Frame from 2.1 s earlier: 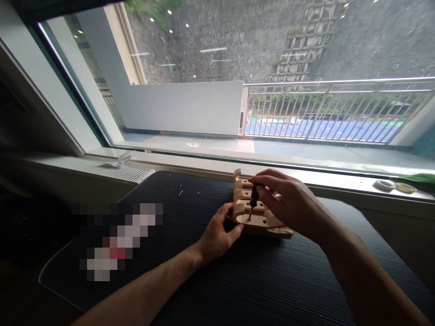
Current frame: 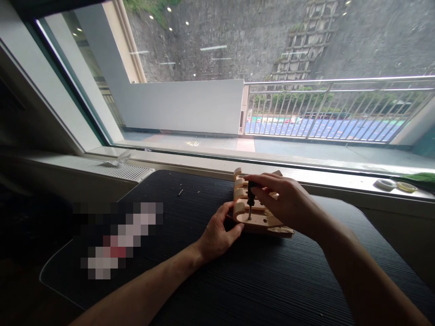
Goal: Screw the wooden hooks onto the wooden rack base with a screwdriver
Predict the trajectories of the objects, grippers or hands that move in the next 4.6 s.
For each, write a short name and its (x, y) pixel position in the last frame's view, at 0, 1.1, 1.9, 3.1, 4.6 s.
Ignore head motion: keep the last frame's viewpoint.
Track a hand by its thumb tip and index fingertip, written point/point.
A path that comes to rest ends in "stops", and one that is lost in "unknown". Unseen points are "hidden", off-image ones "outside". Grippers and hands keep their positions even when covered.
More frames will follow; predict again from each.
right hand: (255, 188)/(243, 178) (261, 186)/(250, 180) (259, 186)/(249, 184) (258, 185)/(258, 187) (261, 185)/(251, 181)

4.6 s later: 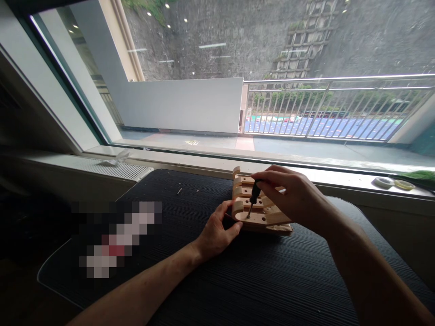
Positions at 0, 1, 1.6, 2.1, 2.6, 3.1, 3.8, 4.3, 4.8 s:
right hand: (260, 184)/(249, 179) (257, 184)/(252, 183) (254, 186)/(249, 186) (253, 186)/(251, 181) (254, 185)/(243, 179) (254, 186)/(245, 179) (253, 188)/(241, 184) (254, 184)/(248, 182) (251, 188)/(240, 182)

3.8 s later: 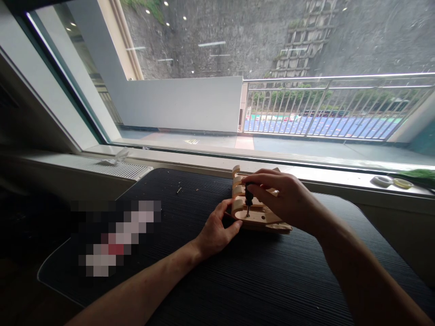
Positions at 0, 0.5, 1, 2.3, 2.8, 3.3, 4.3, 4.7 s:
right hand: (252, 186)/(240, 183) (253, 182)/(248, 181) (250, 187)/(239, 181) (252, 184)/(254, 182) (251, 184)/(249, 187) unknown

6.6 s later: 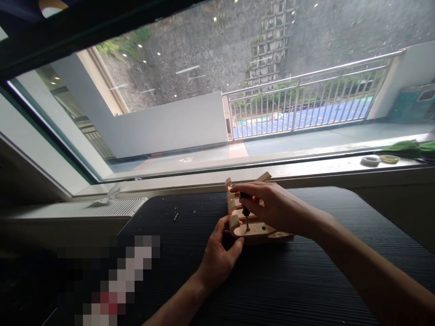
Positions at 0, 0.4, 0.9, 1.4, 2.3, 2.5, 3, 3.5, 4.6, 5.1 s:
right hand: (247, 199)/(229, 190) (250, 198)/(233, 190) (246, 199)/(234, 194) (249, 198)/(232, 191) (246, 196)/(234, 194) (244, 199)/(239, 199) (241, 202)/(237, 202) (245, 199)/(233, 199) (240, 200)/(234, 201) (242, 198)/(238, 201)

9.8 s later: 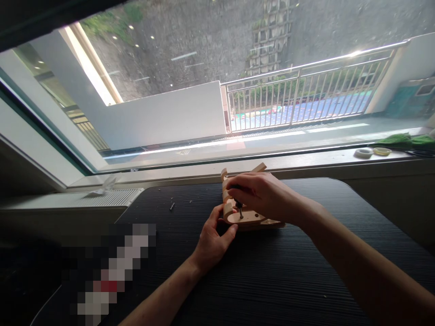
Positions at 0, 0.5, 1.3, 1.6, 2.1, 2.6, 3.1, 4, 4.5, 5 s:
left hand: (236, 224)/(233, 207) (236, 225)/(233, 207) (236, 224)/(233, 207) (235, 225)/(233, 207) (236, 224)/(232, 206) (237, 230)/(228, 204) (246, 235)/(245, 219) (247, 235)/(244, 224) (243, 231)/(242, 216) (237, 227)/(238, 214)
right hand: (232, 191)/(229, 195) (232, 185)/(236, 186) (236, 187)/(237, 187) (239, 188)/(232, 185) (238, 187)/(238, 188) (237, 190)/(233, 185) (234, 192)/(230, 188) stops

